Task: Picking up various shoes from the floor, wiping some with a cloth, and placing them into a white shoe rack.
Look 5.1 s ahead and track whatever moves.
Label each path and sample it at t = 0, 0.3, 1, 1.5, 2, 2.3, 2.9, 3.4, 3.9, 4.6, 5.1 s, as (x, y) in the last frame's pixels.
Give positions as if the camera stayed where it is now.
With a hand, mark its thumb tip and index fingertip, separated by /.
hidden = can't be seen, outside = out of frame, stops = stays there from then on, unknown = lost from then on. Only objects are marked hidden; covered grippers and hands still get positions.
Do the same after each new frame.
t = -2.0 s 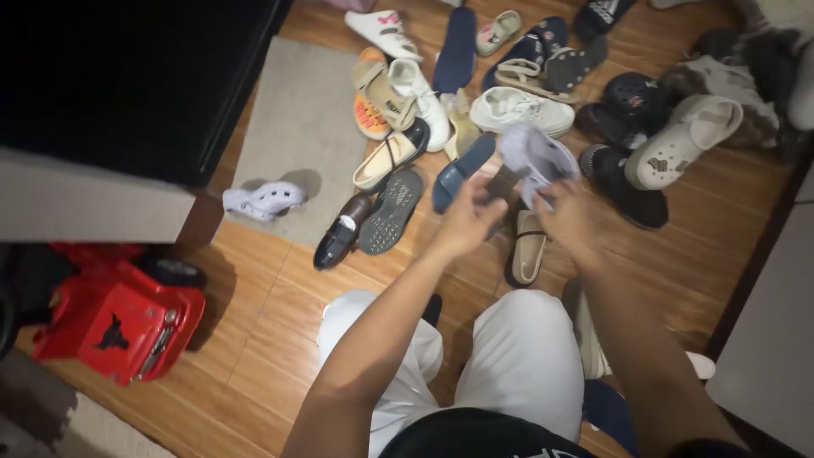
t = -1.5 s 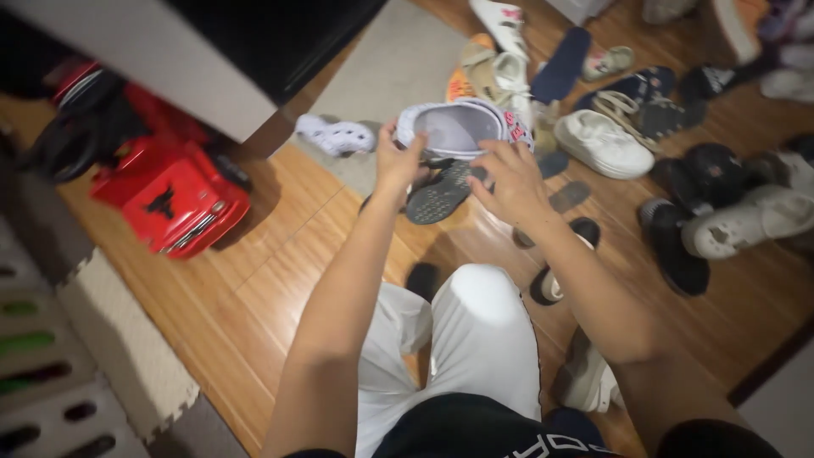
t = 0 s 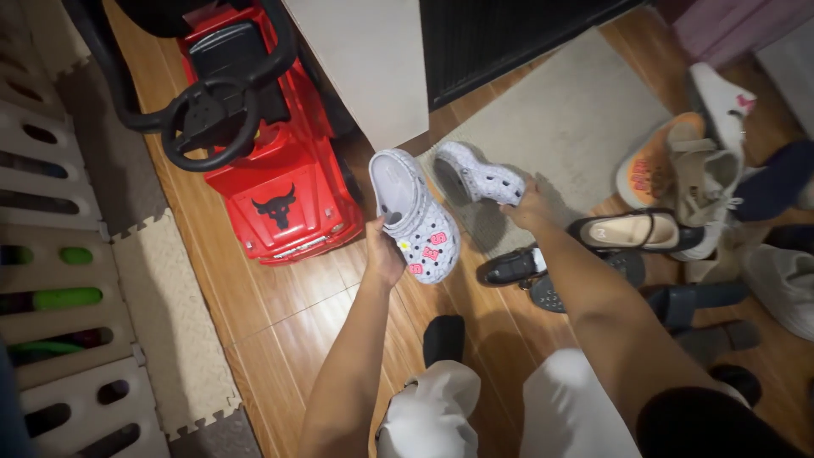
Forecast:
lavender clog with pink charms and a daisy: (415, 216) (434, 212) (646, 327) outside outside outside outside outside outside hidden hidden
lavender clog with orange charms: (480, 176) (492, 175) (589, 192) (723, 416) outside outside outside outside hidden hidden outside
left hand: (379, 218)/(407, 208) (400, 214)/(428, 205) (599, 278)/(593, 268) (692, 420)/(652, 412) outside outside outside outside outside unknown
right hand: (500, 208)/(531, 173) (513, 208)/(530, 195) (590, 277)/(574, 258) outside/(648, 431) outside outside outside outside outside outside outside

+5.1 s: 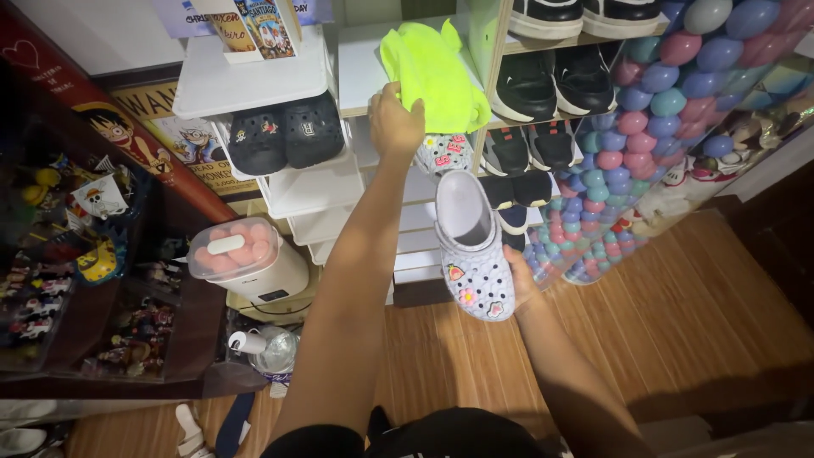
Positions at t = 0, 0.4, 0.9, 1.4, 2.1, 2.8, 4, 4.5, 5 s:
lavender clog with orange charms: (473, 248) (473, 233) (437, 270) (391, 238) (401, 194) (386, 308) (403, 258) (390, 231) (405, 257)
neon yellow cloth: (435, 79) (411, 108) (422, 224) (376, 276) (381, 274) (376, 232) (386, 274) (386, 286) (392, 294)
left hand: (419, 104)/(397, 87) (361, 135)/(370, 117) (399, 188)/(400, 172) (346, 252)/(356, 242) (385, 295)/(378, 268) (375, 213)/(361, 192) (358, 214)/(370, 211) (381, 259)/(382, 237) (380, 247)/(386, 237)
right hand: (507, 247)/(467, 247) (509, 232)/(467, 227) (452, 241)/(415, 227) (405, 243)/(394, 212) (397, 219)/(412, 192) (371, 281)/(395, 221) (404, 279)/(416, 232) (400, 269)/(405, 221) (406, 255)/(402, 218)

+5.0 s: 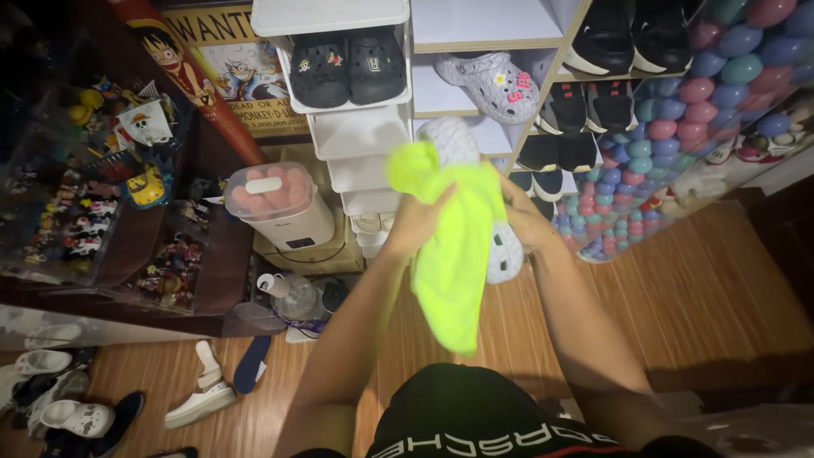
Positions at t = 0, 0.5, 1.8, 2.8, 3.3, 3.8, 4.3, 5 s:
lavender clog with orange charms: (481, 204) (477, 151) (481, 221) (452, 187) (404, 200) (374, 271) (388, 286) (390, 266)
neon yellow cloth: (452, 242) (474, 214) (429, 205) (422, 244) (387, 260) (359, 344) (374, 336) (380, 312)
left hand: (457, 191)/(460, 182) (482, 237)/(489, 201) (449, 194)/(447, 182) (416, 232)/(416, 209) (375, 256)/(377, 253) (359, 341)/(365, 340) (372, 328)/(374, 330) (376, 305)/(377, 302)
right hand: (486, 201)/(478, 163) (495, 181)/(460, 178) (494, 200)/(496, 170) (556, 163)/(475, 173) (415, 232)/(431, 206) (388, 295)/(394, 283) (403, 301)/(402, 301) (398, 275)/(403, 271)

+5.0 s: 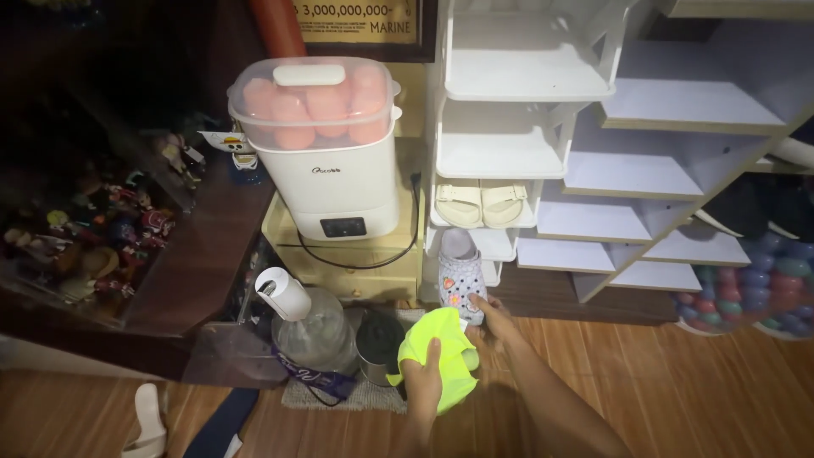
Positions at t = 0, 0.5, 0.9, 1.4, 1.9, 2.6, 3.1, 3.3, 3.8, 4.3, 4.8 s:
lavender clog with orange charms: (462, 276) (457, 259) (456, 252) (454, 249) (438, 224) stops
neon yellow cloth: (440, 356) (430, 360) (432, 357) (431, 359) (453, 355) (619, 241) hidden hidden outside outside hidden
left hand: (435, 340)/(435, 336) (424, 347)/(423, 344) (428, 346)/(428, 344) (428, 347)/(427, 344) (465, 349)/(458, 359) (589, 283)/(544, 270) unknown
right hand: (472, 296)/(475, 294) (472, 268)/(478, 267) (450, 272)/(473, 257) (447, 265)/(471, 251) (469, 290)/(453, 290) (673, 188)/(632, 193) outside outside outside outside outside

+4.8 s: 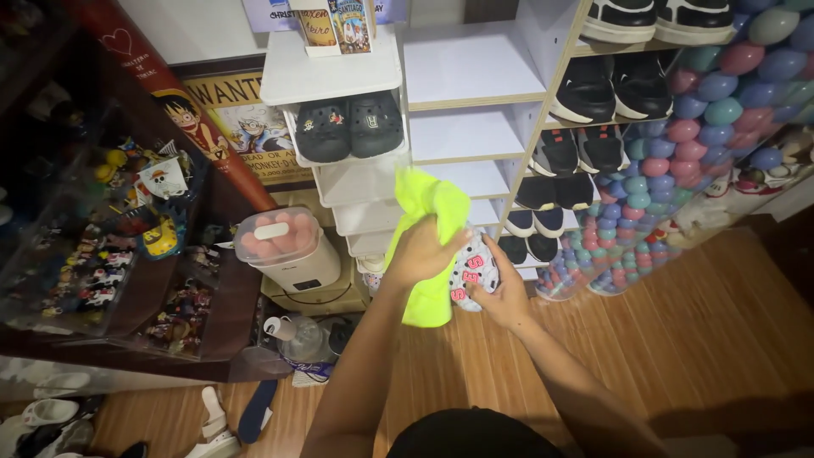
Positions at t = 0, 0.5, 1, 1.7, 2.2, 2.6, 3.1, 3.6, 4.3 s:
lavender clog with pink charms and a daisy: (472, 265) (469, 238) (456, 254) (465, 238) (475, 209) (489, 194) (466, 220) (497, 180) (515, 227)
neon yellow cloth: (427, 242) (436, 240) (407, 203) (373, 242) (404, 234) (443, 266) (426, 246) (490, 252) (475, 299)
left hand: (468, 233)/(454, 227) (446, 215)/(444, 213) (444, 200)/(440, 181) (407, 190)/(434, 180) (406, 219)/(420, 202) (442, 248)/(455, 244) (432, 246)/(419, 225) (466, 245)/(466, 227) (459, 289)/(458, 267)
right hand: (469, 285)/(485, 237) (495, 255)/(469, 244) (456, 296)/(475, 232) (538, 258)/(481, 233) (529, 240)/(492, 215) (518, 228)/(493, 214) (488, 231)/(471, 219) (486, 236)/(482, 228) (549, 214)/(504, 207)

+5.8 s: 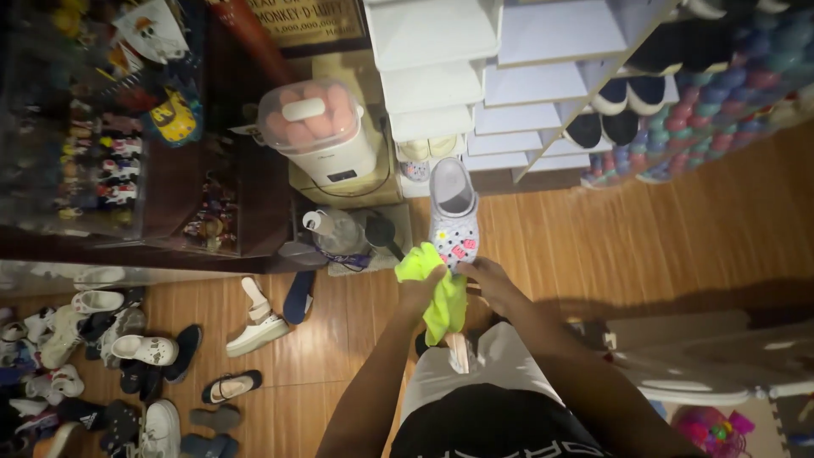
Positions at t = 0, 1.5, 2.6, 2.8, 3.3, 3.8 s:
lavender clog with pink charms and a daisy: (454, 216) (446, 194) (446, 182) (446, 182) (438, 190) (438, 190)
neon yellow cloth: (435, 288) (426, 253) (428, 253) (427, 255) (424, 252) (425, 242)
left hand: (441, 269)/(433, 263) (422, 255)/(412, 247) (425, 257)/(420, 248) (425, 258)/(422, 250) (424, 255)/(419, 247) (414, 239)/(417, 231)
right hand: (461, 265)/(458, 264) (461, 191)/(457, 189) (450, 172)/(459, 171) (450, 173)/(455, 174) (447, 192)/(449, 192) (441, 227)/(430, 231)

